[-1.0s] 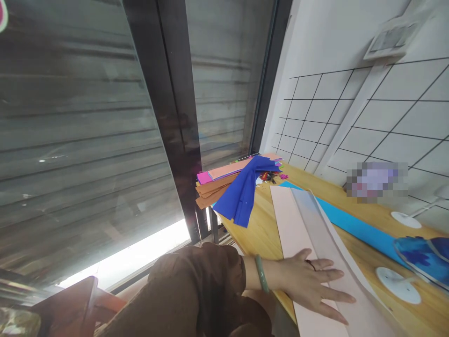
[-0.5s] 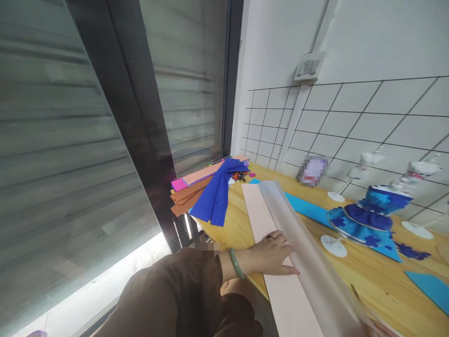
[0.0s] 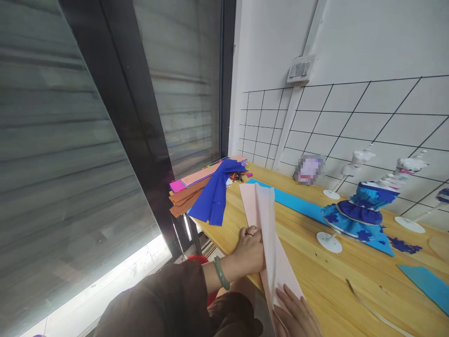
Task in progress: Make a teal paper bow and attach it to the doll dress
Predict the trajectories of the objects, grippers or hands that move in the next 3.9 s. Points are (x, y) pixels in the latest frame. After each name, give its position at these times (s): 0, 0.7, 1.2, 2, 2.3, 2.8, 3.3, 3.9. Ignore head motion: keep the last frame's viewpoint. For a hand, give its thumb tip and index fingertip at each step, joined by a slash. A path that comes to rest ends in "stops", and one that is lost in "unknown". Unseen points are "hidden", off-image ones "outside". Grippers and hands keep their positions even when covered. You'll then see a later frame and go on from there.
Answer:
pale pink paper sheet: (270, 255) (273, 263) (266, 255) (262, 258) (266, 254) (258, 257) (251, 251) (250, 253)
left hand: (268, 257)/(268, 248) (265, 231)/(263, 220) (247, 224)/(248, 222) (247, 223)/(245, 225) (247, 219)/(246, 213) (243, 220)/(239, 211) (237, 230)/(234, 218) (249, 231)/(248, 226)
right hand: (274, 316)/(267, 310) (272, 328)/(257, 310) (289, 316)/(282, 298) (283, 273)/(277, 270) (285, 262)/(281, 266) (275, 266)/(269, 258) (263, 268)/(255, 254) (255, 275)/(253, 252)

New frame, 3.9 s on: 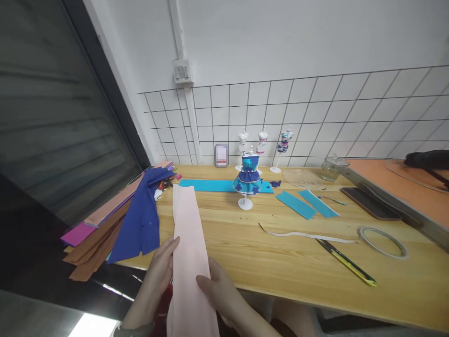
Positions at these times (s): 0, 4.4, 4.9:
pale pink paper sheet: (189, 260) (227, 255) (222, 255)
left hand: (183, 239)/(184, 233) (217, 260)/(218, 271) (212, 246)/(219, 241)

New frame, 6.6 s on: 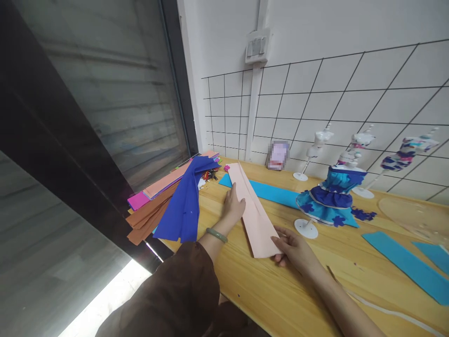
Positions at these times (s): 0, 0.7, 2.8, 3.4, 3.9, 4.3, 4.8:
pale pink paper sheet: (253, 212) (246, 204) (252, 208) (249, 204) stops
small magenta paper flower: (227, 168) (227, 168) (232, 166) (273, 214) (280, 222) stops
left hand: (244, 201)/(238, 185) (261, 221)/(262, 213) (239, 168)/(238, 164) (281, 215)/(282, 215) (294, 223)/(290, 220) (296, 223)/(290, 223) (296, 227)/(291, 226)
right hand: (270, 237)/(268, 230) (269, 245)/(264, 240) (266, 240)/(263, 240) (321, 268)/(312, 265) (354, 212)/(353, 205) unknown

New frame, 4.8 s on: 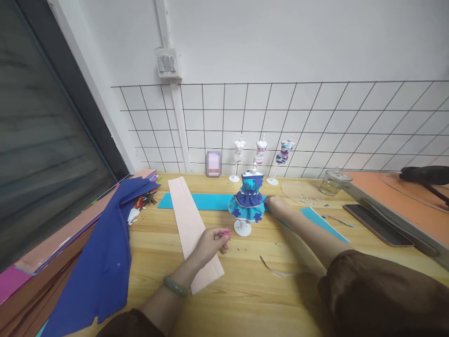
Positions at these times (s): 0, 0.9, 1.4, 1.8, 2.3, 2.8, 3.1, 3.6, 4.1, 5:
small magenta paper flower: (225, 233) (234, 241) (229, 237) (235, 242) (236, 243) (233, 240) (229, 239) (228, 239) (228, 240) (221, 234)
small dark blue paper flower: hidden (243, 247) (234, 240) (235, 245) (236, 247) (231, 244) (230, 242) hidden hidden hidden
left hand: (232, 236)/(231, 234) (238, 242)/(240, 244) (234, 239)/(237, 235) (232, 249)/(242, 237) (233, 247)/(240, 241) (233, 242)/(233, 237) (234, 242)/(237, 234) (223, 237)/(229, 235) (229, 236)/(235, 236) (223, 231)/(222, 230)
right hand: (262, 203)/(261, 199) (248, 247)/(243, 250) (233, 242)/(228, 233) (233, 245)/(233, 231) (235, 247)/(233, 233) (233, 244)/(230, 235) (235, 243)/(230, 241) (224, 248)/(217, 247) (231, 245)/(223, 239) (288, 251)/(276, 246)

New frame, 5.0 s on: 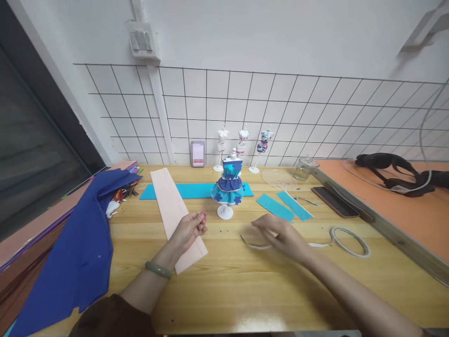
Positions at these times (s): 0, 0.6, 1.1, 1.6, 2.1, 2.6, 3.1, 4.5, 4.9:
small magenta paper flower: (204, 218) (205, 214) (207, 215) (208, 219) (218, 233) (211, 235) (204, 237) (215, 233) (216, 232)
short teal paper strip: (295, 205) (295, 205) (297, 204) (299, 203) (253, 227) (228, 240) (223, 239) (202, 217) (202, 217)
small scissors: (306, 200) (301, 195) (301, 192) (301, 187) (259, 209) (229, 218) (247, 232) (207, 242) (206, 239)
left hand: (206, 215)/(205, 215) (205, 212)/(207, 212) (208, 215)/(211, 214) (210, 218)/(213, 217) (219, 232)/(225, 231) (212, 222)/(214, 235) (215, 223)/(209, 233) (213, 232)/(220, 218) (212, 229)/(219, 225)
right hand: (264, 227)/(254, 224) (305, 196)/(306, 199) unknown

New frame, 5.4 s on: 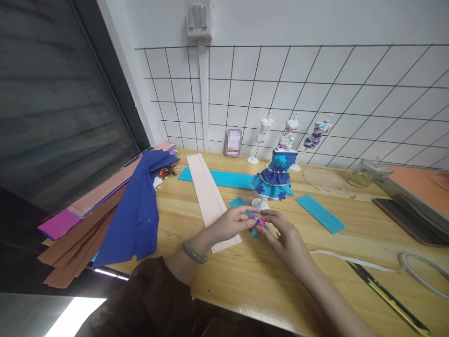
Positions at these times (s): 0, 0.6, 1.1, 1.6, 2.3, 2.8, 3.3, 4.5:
small magenta paper flower: (260, 222) (260, 221) (259, 220) (255, 225) (259, 226) (255, 223) (254, 223) (240, 205)
small scissors: (254, 218) (258, 228) (262, 215) (257, 219) (263, 224) (258, 222) (259, 223) (257, 218)
left hand: (259, 221)/(263, 214) (254, 223)/(264, 220) (260, 223)/(262, 210) (258, 219)/(261, 217) (263, 235)/(265, 227) (258, 228)/(255, 226) (260, 230)/(258, 223) (243, 209)/(242, 204)
right hand: (259, 228)/(257, 223) (262, 222)/(258, 218) (266, 220)/(265, 211) (261, 227)/(261, 204) (264, 223)/(260, 210) (257, 230)/(255, 211) (261, 221)/(259, 209) (260, 222)/(258, 212)

